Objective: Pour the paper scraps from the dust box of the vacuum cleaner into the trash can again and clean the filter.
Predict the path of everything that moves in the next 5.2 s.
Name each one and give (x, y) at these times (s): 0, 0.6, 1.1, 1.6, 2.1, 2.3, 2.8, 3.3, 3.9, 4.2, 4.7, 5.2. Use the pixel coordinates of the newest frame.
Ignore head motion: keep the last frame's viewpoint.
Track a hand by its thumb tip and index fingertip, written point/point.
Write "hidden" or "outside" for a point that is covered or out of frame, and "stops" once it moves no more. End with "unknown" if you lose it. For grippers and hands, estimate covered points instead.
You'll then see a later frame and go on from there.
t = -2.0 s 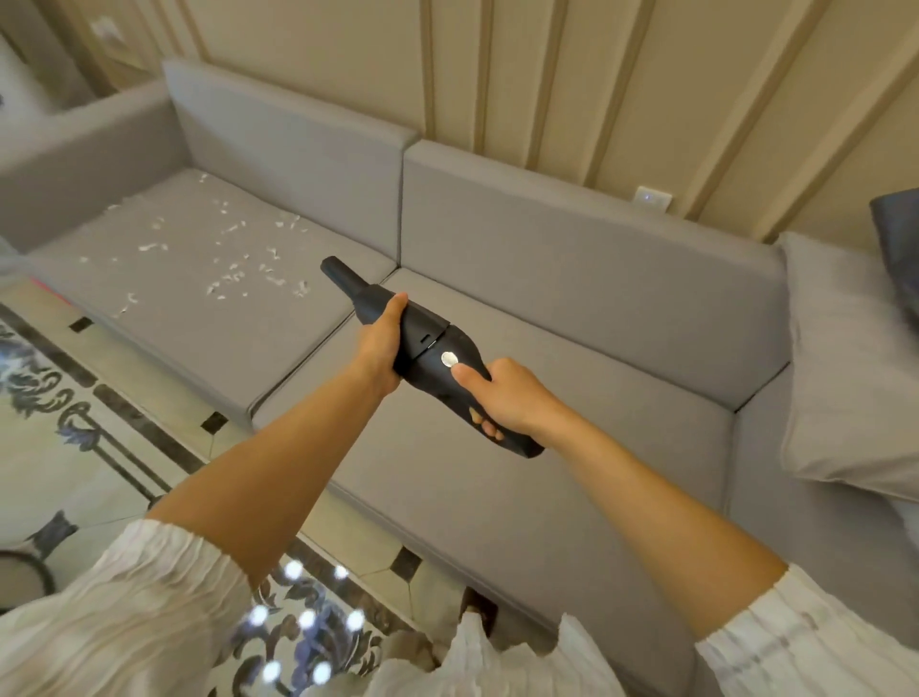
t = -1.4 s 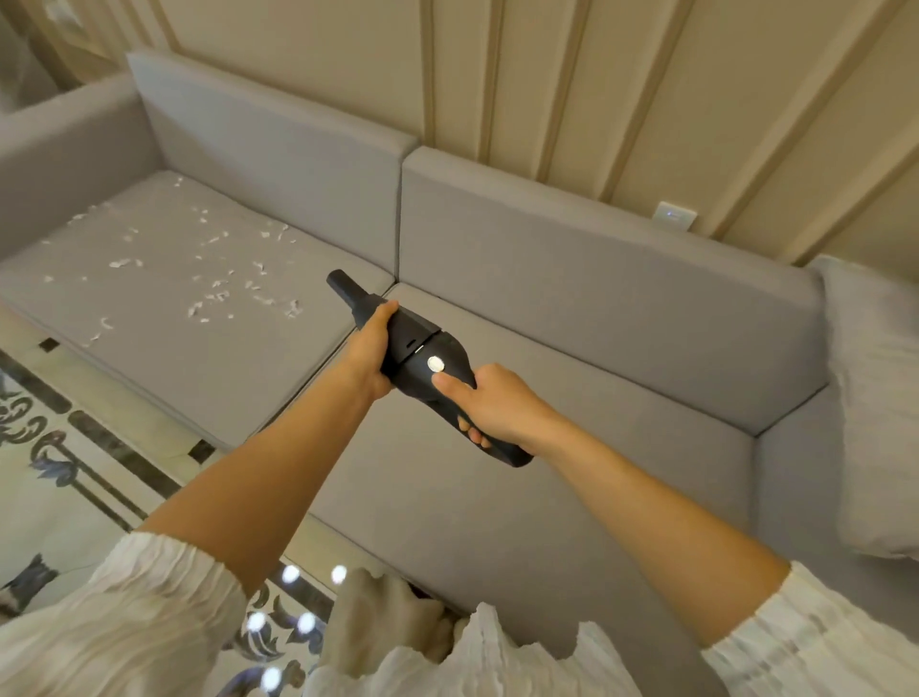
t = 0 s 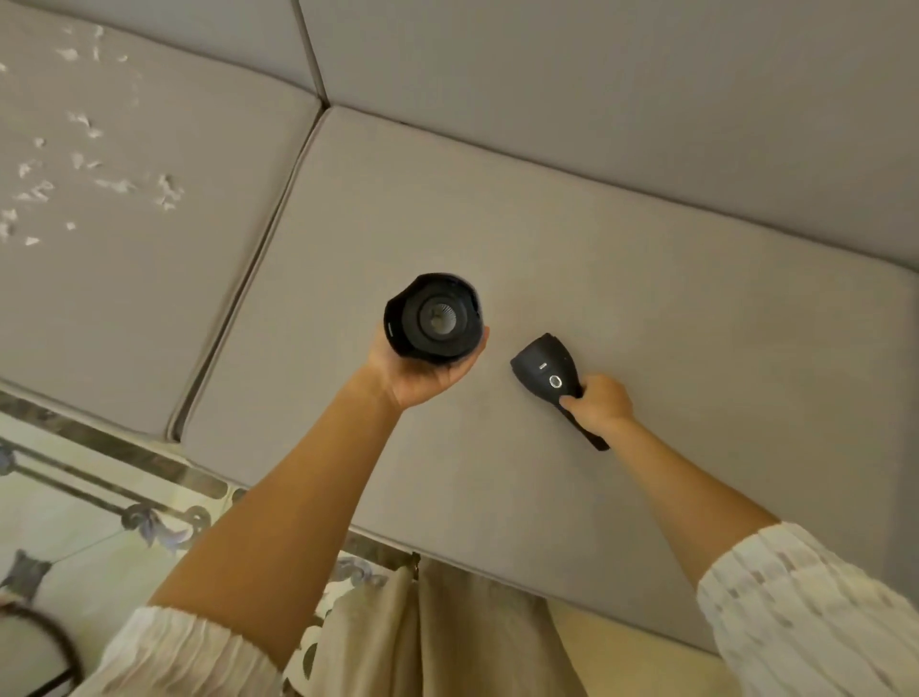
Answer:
black dust box with nozzle: (434, 319) (430, 352) (434, 343) (389, 330) (373, 317) (376, 320) (381, 320) (372, 331) (383, 330) (397, 327) (446, 313) (463, 333)
round black vacuum filter: (438, 318) (436, 352) (433, 349) (395, 332) (379, 322) (374, 323) (381, 324) (369, 332) (383, 333) (401, 330) (445, 314) (461, 335)
left hand: (441, 299)/(472, 297) (450, 334)/(480, 343) (411, 319)/(460, 326) (359, 311)/(415, 311) (344, 291)/(408, 302) (351, 296)/(405, 308) (373, 301)/(412, 316) (379, 311)/(407, 321) (396, 316)/(423, 328) (410, 311)/(439, 331) (448, 294)/(474, 317) (458, 318)/(485, 337)
right hand: (562, 398)/(572, 392) (448, 347)/(445, 335) (413, 344)/(430, 342) (377, 324)/(378, 330) (359, 312)/(351, 328) (353, 319)/(363, 344) (365, 317)/(377, 347) (374, 340)/(374, 305) (375, 342)/(382, 301) (482, 287)/(472, 280) (573, 419)/(580, 405) (544, 403)/(548, 401)

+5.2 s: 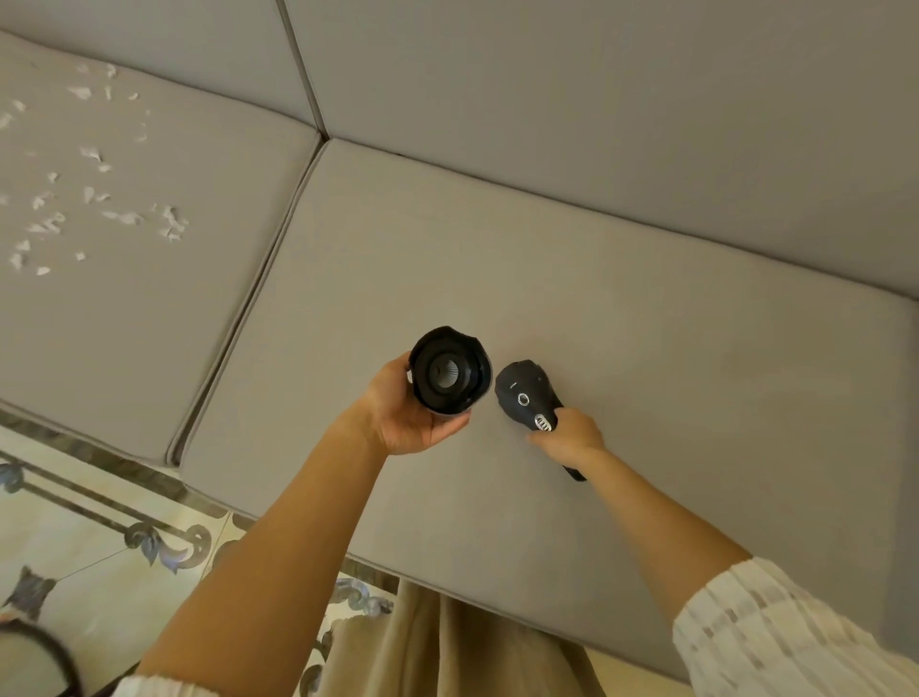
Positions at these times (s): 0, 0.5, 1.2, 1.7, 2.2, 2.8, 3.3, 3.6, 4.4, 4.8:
black vacuum motor body with handle: (536, 407) (504, 373) (493, 403) (496, 426) (411, 420) (376, 441) (360, 430) (374, 427) (451, 404) (507, 414)
black dust box with nozzle: (448, 371) (420, 381) (402, 395) (392, 391) (326, 332) (317, 319) (319, 313) (329, 327) (320, 357) (394, 387)
round black vacuum filter: (447, 372) (422, 381) (402, 395) (389, 388) hidden hidden hidden hidden hidden (390, 383)
left hand: (443, 357)/(470, 374) (433, 364)/(455, 394) (410, 381)/(443, 406) (381, 369)/(415, 382) (325, 311)/(341, 319) (326, 317)/(361, 329) (320, 289)/(358, 312) (330, 306)/(376, 326) (299, 325)/(341, 336) (383, 361)/(411, 369)
right hand: (533, 435)/(538, 432) (508, 375)/(503, 399) (497, 428)/(501, 428) (493, 455)/(506, 438) (422, 429)/(443, 450) (384, 431)/(408, 463) (366, 442)/(389, 448) (377, 436)/(402, 450) (446, 417)/(470, 430) (511, 418)/(525, 413)

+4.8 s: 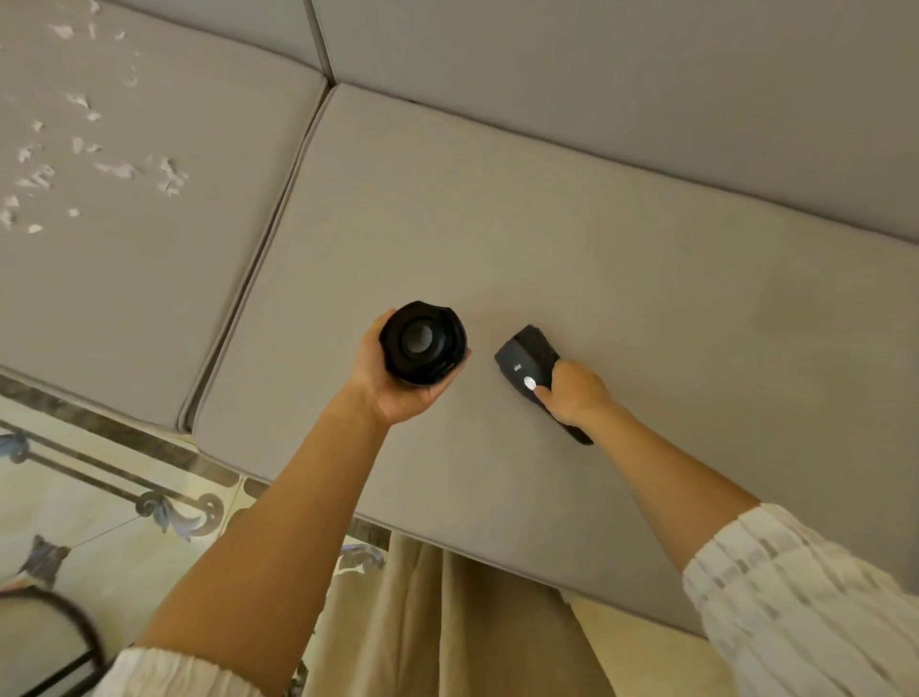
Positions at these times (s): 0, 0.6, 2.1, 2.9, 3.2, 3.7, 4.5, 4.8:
black vacuum motor body with handle: (537, 374) (526, 410) stops
black dust box with nozzle: (422, 343) (422, 349) (394, 345) (397, 348) (415, 355) (422, 361) (407, 354) (412, 356)
round black vacuum filter: (418, 339) (427, 353) (401, 351) (411, 354) (417, 357) (424, 360) (418, 362) (425, 361)
left hand: (410, 316)/(441, 324) (415, 321)/(457, 326) (376, 310)/(418, 332) (381, 308)/(444, 330) (402, 320)/(450, 345) (421, 336)/(456, 354) (389, 330)/(437, 328) (382, 320)/(439, 328)
right hand: (538, 379)/(551, 375) (430, 317)/(430, 345) (392, 324)/(380, 359) (404, 333)/(395, 369) (408, 343)/(410, 378) (400, 371)/(422, 310) (406, 348)/(403, 371) (410, 350)/(405, 356)

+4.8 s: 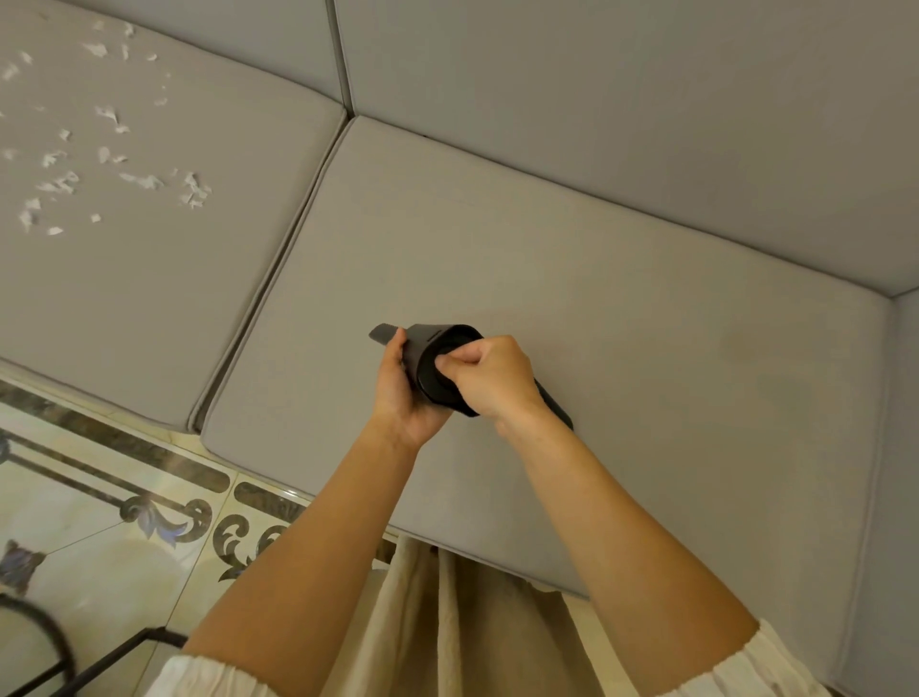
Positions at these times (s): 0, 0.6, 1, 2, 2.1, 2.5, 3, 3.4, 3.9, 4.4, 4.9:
black dust box with nozzle: (434, 362) (430, 364) (419, 354) (441, 355) (423, 352) (423, 348) (412, 349) (427, 344) (422, 347) (435, 351) (420, 359)
round black vacuum filter: (447, 366) (444, 367) (442, 355) (451, 358) (456, 353) (442, 347) (431, 353) (436, 348) (431, 349) (438, 360) (420, 370)
left hand: (409, 329)/(458, 338) (406, 357)/(448, 355) (395, 334)/(448, 340) (414, 335)/(463, 342) (401, 337)/(446, 339) (396, 342)/(441, 340) (391, 328)/(431, 338) (405, 338)/(452, 339) (395, 348)/(439, 347) (415, 349)/(455, 347) (427, 361)/(452, 360)
right hand: (436, 356)/(431, 361) (438, 358)/(433, 371) (422, 348)/(424, 357) (448, 336)/(440, 363) (457, 329)/(445, 355) (438, 328)/(424, 352) (418, 349)/(418, 360) (425, 334)/(417, 356) (424, 339)/(415, 370) (424, 364)/(422, 357) (438, 364)/(428, 351)

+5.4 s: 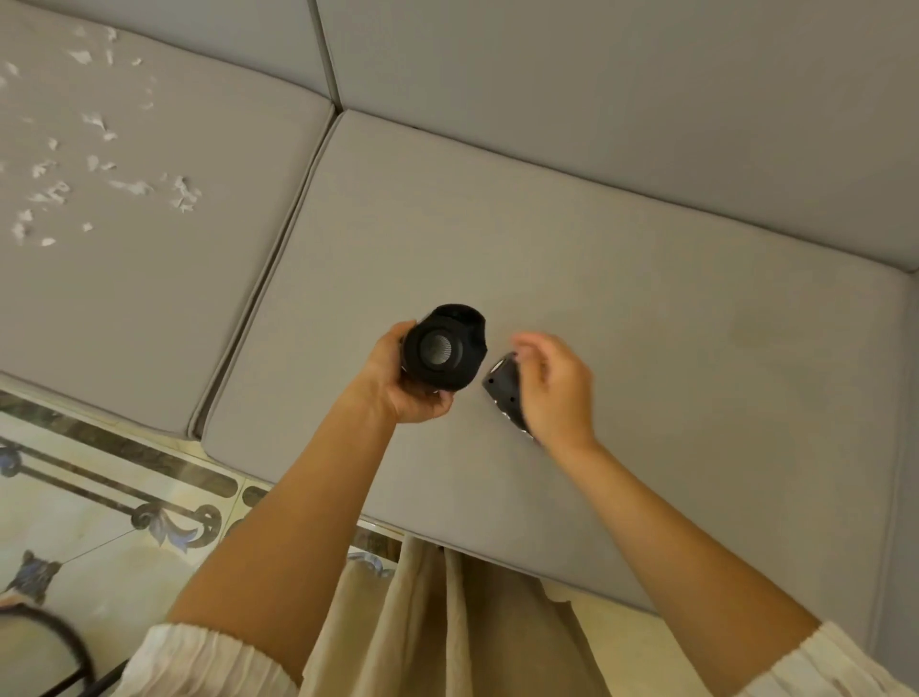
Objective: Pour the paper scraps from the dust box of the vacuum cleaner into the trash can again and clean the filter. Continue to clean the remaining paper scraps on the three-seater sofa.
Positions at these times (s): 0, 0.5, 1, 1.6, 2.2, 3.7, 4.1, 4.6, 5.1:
black vacuum motor body with handle: (511, 391) (526, 384) (672, 275) hidden hidden hidden outside outside outside
black dust box with nozzle: (442, 349) (451, 350) (400, 268) (381, 202) (380, 92) (142, 240) (72, 256) (95, 290) (92, 290)
round black vacuum filter: (438, 349) (449, 349) (407, 271) hidden hidden hidden hidden hidden hidden
left hand: (433, 329)/(452, 346) (423, 319)/(458, 340) (369, 213)/(408, 252) (399, 156)/(417, 196) (314, 22)/(405, 91) (143, 246)/(218, 284) (59, 273)/(118, 301) (86, 309)/(129, 334) (74, 307)/(126, 335)
right hand: (525, 350)/(511, 338) (519, 432)/(528, 422) (529, 324)/(542, 350) (557, 308)/(589, 361) (683, 280)/(714, 360) (158, 326)/(147, 367) (45, 301)/(23, 333) (68, 332)/(58, 357) (72, 324)/(74, 352)

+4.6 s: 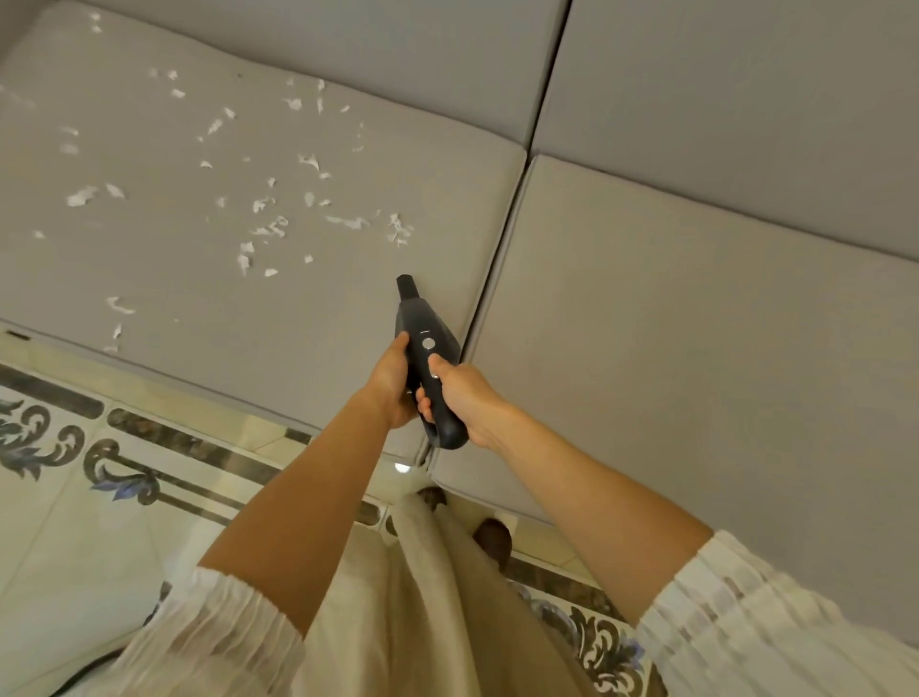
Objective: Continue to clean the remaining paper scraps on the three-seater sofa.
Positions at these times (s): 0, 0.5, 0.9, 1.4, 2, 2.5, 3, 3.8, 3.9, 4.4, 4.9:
black vacuum motor body with handle: (435, 371) (419, 366) (396, 345) (393, 344) (380, 321) (370, 309) (372, 300) (357, 297) (346, 281) (353, 297) (396, 340)
black dust box with nozzle: (418, 319) (404, 319) (383, 296) (380, 300) (368, 276) (353, 259) (367, 247) (336, 244) (324, 230) (330, 240) (376, 279)
left hand: (411, 336)/(441, 361) (394, 335)/(424, 361) (373, 320)/(396, 341) (366, 343)/(385, 342) (352, 320)/(371, 313) (333, 304)/(348, 303) (344, 289)/(358, 286) (335, 285)/(351, 301) (324, 272)/(340, 287) (329, 287)/(345, 297) (372, 331)/(382, 333)
right hand: (429, 358)/(416, 382) (416, 351)/(403, 377) (391, 328)/(381, 357) (391, 333)/(378, 361) (379, 307)/(366, 337) (367, 298)/(357, 326) (371, 281)/(361, 311) (356, 279)/(348, 315) (343, 262)/(337, 299) (349, 277)/(344, 316) (396, 323)/(381, 357)

